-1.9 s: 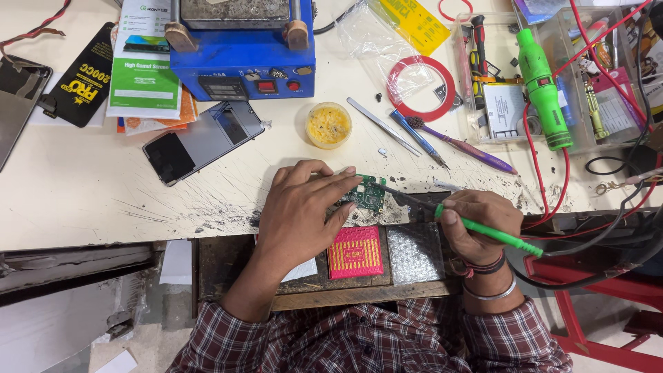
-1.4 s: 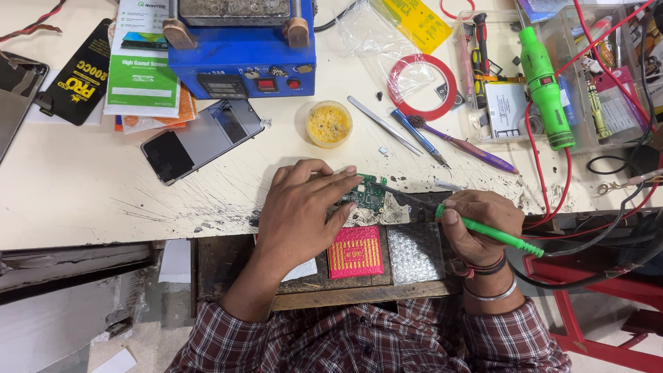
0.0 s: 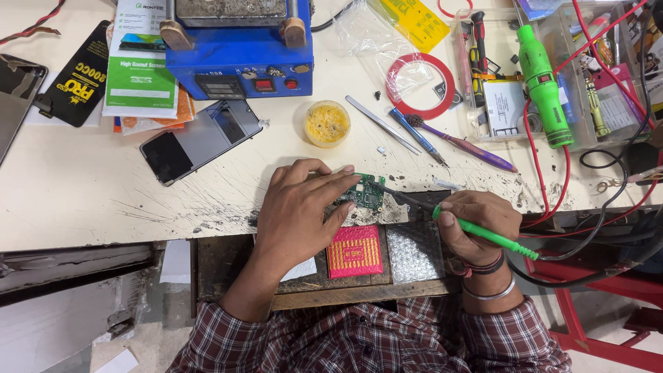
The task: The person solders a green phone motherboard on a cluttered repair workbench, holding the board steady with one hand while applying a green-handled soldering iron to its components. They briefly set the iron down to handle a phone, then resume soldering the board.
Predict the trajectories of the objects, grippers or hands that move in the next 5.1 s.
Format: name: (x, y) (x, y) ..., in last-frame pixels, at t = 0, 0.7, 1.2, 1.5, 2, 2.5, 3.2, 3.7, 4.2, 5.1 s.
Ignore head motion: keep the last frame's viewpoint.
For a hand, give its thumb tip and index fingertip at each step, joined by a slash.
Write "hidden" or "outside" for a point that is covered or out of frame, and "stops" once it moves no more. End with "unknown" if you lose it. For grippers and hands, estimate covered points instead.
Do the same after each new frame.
green-handled soldering iron: (462, 224) (459, 224) (463, 223) (461, 225) (462, 224) (462, 223) (464, 220) (465, 218) (464, 215) (472, 201)
left hand: (354, 206)/(355, 177) (353, 207)/(354, 178) (354, 207)/(355, 178) (354, 206)/(356, 179) (354, 208)/(355, 179) (354, 207)/(355, 180) (353, 207)/(355, 178) (354, 207)/(355, 178) (353, 207)/(354, 178) (352, 206)/(351, 163)
right hand: (442, 206)/(451, 208) (440, 206)/(450, 210) (447, 204)/(456, 210) (443, 205)/(455, 212) (446, 206)/(456, 212) (444, 204)/(456, 212) (447, 203)/(455, 209) (449, 202)/(455, 205) (448, 200)/(453, 202) (459, 190)/(458, 194)

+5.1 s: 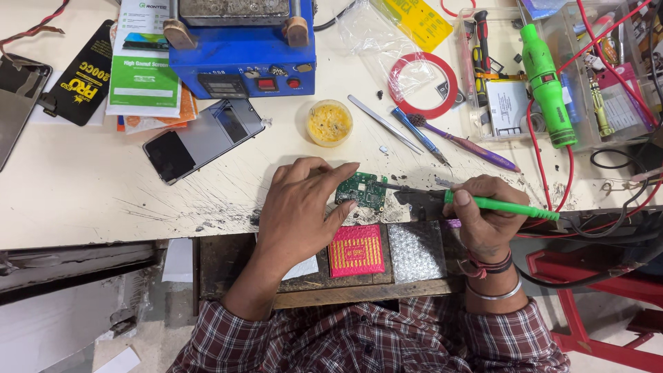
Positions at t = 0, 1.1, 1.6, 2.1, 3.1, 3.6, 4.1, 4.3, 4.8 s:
green-handled soldering iron: (474, 201) (470, 199) (477, 200) (469, 202) (469, 207) (460, 223) (455, 228) (454, 228) (468, 218)
right hand: (461, 190)/(461, 193) (450, 195)/(453, 186) (465, 191)/(462, 188) (454, 192)/(454, 193) (455, 193)/(455, 193) (444, 207)/(449, 207) (438, 210)/(445, 211) (436, 211)/(445, 211) (453, 201)/(457, 204)

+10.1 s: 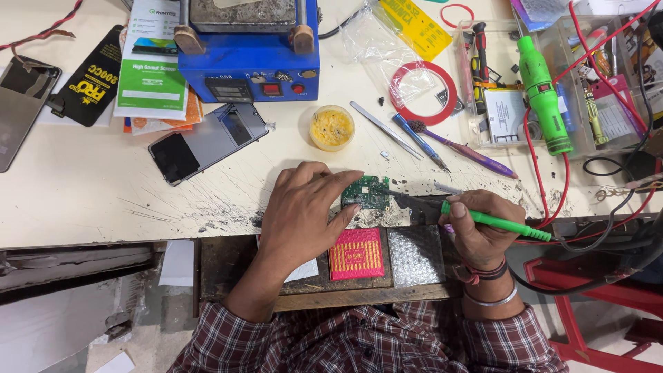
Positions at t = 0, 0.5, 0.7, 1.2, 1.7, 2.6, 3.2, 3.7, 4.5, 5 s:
green-handled soldering iron: (470, 216) (468, 215) (468, 212) (656, 266) outside outside stops
green phone motherboard: (366, 193) (364, 193) (361, 190) (350, 178) (350, 175) (354, 180) (350, 178) (348, 178) (325, 180) (326, 178)
left hand: (358, 208)/(358, 171) (353, 209)/(353, 172) (351, 207)/(349, 170) (340, 199)/(339, 162) (341, 195)/(340, 156) (347, 199)/(345, 160) (342, 196)/(340, 161) (338, 193)/(339, 160) (314, 197)/(314, 165) (315, 195)/(314, 167)
right hand: (459, 201)/(457, 202) (452, 201)/(453, 207) (454, 199)/(451, 202) (631, 250)/(635, 239) outside outside outside outside outside outside

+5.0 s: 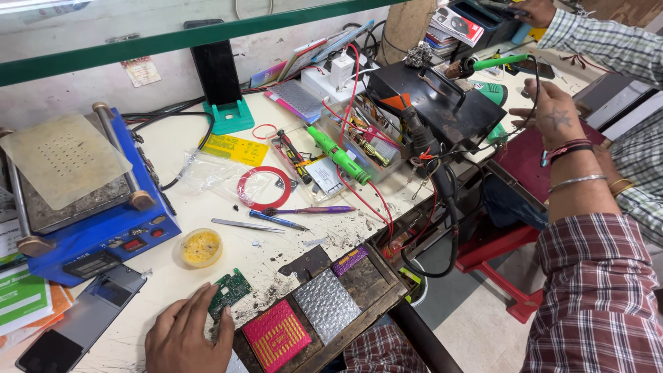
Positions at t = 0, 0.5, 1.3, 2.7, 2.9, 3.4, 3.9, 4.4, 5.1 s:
green phone motherboard: (228, 292) (220, 293) (179, 311) (188, 307) (189, 307) (187, 308) (207, 303) (218, 298) (222, 297)
smartphone in dark teal case: hidden hidden hidden (535, 173) (422, 189) (349, 155) (302, 133) (298, 130) (292, 128)
left hand: (224, 313)/(212, 289) (212, 315)/(207, 292) (170, 333)/(163, 316) (185, 324)/(177, 311) (188, 321)/(180, 308) (189, 322)/(183, 310) (217, 322)/(210, 307) (228, 319)/(222, 303) (227, 318)/(220, 302)
right hand: (527, 73)/(521, 78) (529, 81)/(524, 84) (552, 90)/(550, 91) (566, 200)/(566, 183) (428, 164)/(432, 147) (292, 104)/(295, 103) (290, 149)/(317, 118) (289, 148)/(313, 117) (282, 147)/(306, 108)

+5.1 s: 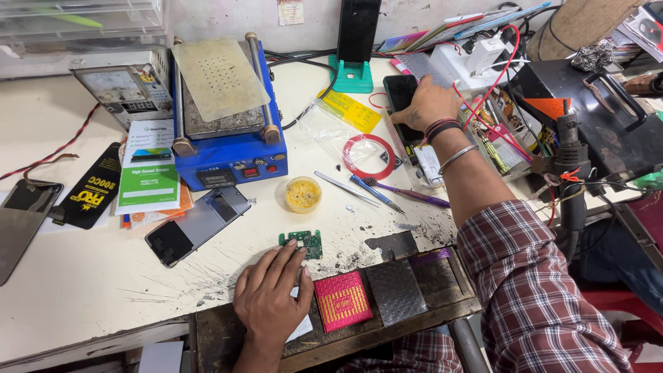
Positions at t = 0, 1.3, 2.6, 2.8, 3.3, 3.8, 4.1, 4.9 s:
right hand: (388, 121)/(426, 87) (390, 118)/(423, 80) (434, 123)/(427, 104) (439, 130)/(434, 114) (439, 131)/(430, 115) (440, 133)/(431, 115) (446, 129)/(436, 112) (425, 122)/(413, 106)

